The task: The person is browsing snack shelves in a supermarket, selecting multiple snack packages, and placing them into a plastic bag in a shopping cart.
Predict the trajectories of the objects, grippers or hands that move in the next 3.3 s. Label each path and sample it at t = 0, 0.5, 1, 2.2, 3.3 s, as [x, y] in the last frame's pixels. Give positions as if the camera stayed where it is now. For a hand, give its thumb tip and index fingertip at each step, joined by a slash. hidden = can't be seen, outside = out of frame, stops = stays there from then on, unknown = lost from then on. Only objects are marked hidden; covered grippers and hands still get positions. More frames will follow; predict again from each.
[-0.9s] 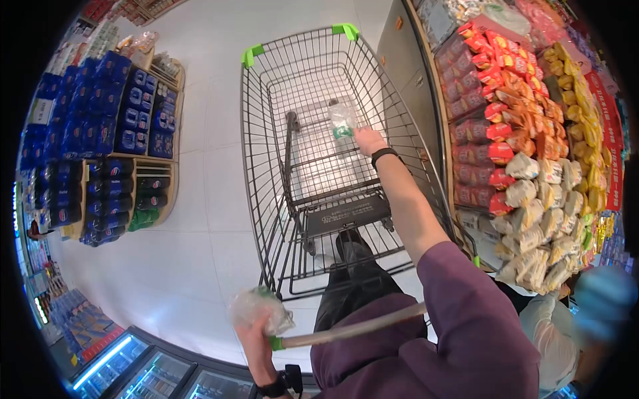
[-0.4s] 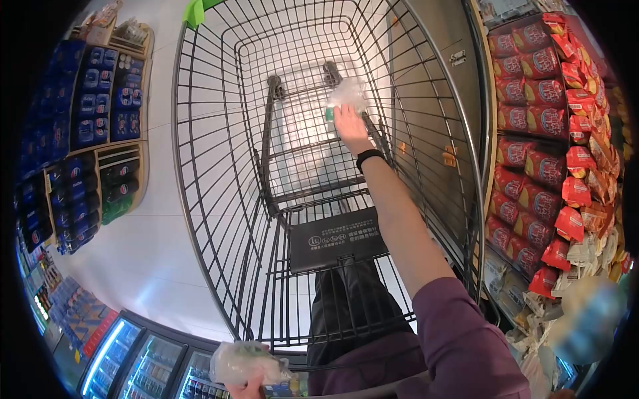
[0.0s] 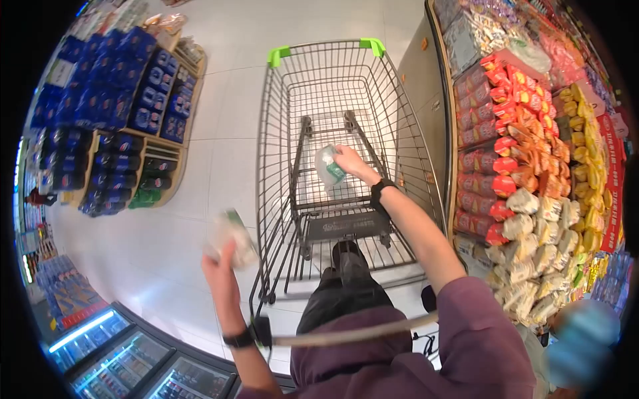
clear plastic bag with green print: [330, 166] [305, 219] [272, 293] [253, 290] [279, 314]
crumpled clear plastic bag with green print: [231, 238] [194, 221] [255, 289] [246, 307] [273, 328]
left hand: [228, 241]/[222, 232] [192, 224]/[191, 215] [264, 293]/[264, 275] [247, 306]/[249, 277] [273, 333]/[252, 307]
right hand: [333, 155]/[331, 148] [309, 222]/[303, 202] [288, 323]/[268, 322] [258, 334]/[261, 291] [283, 324]/[281, 303]

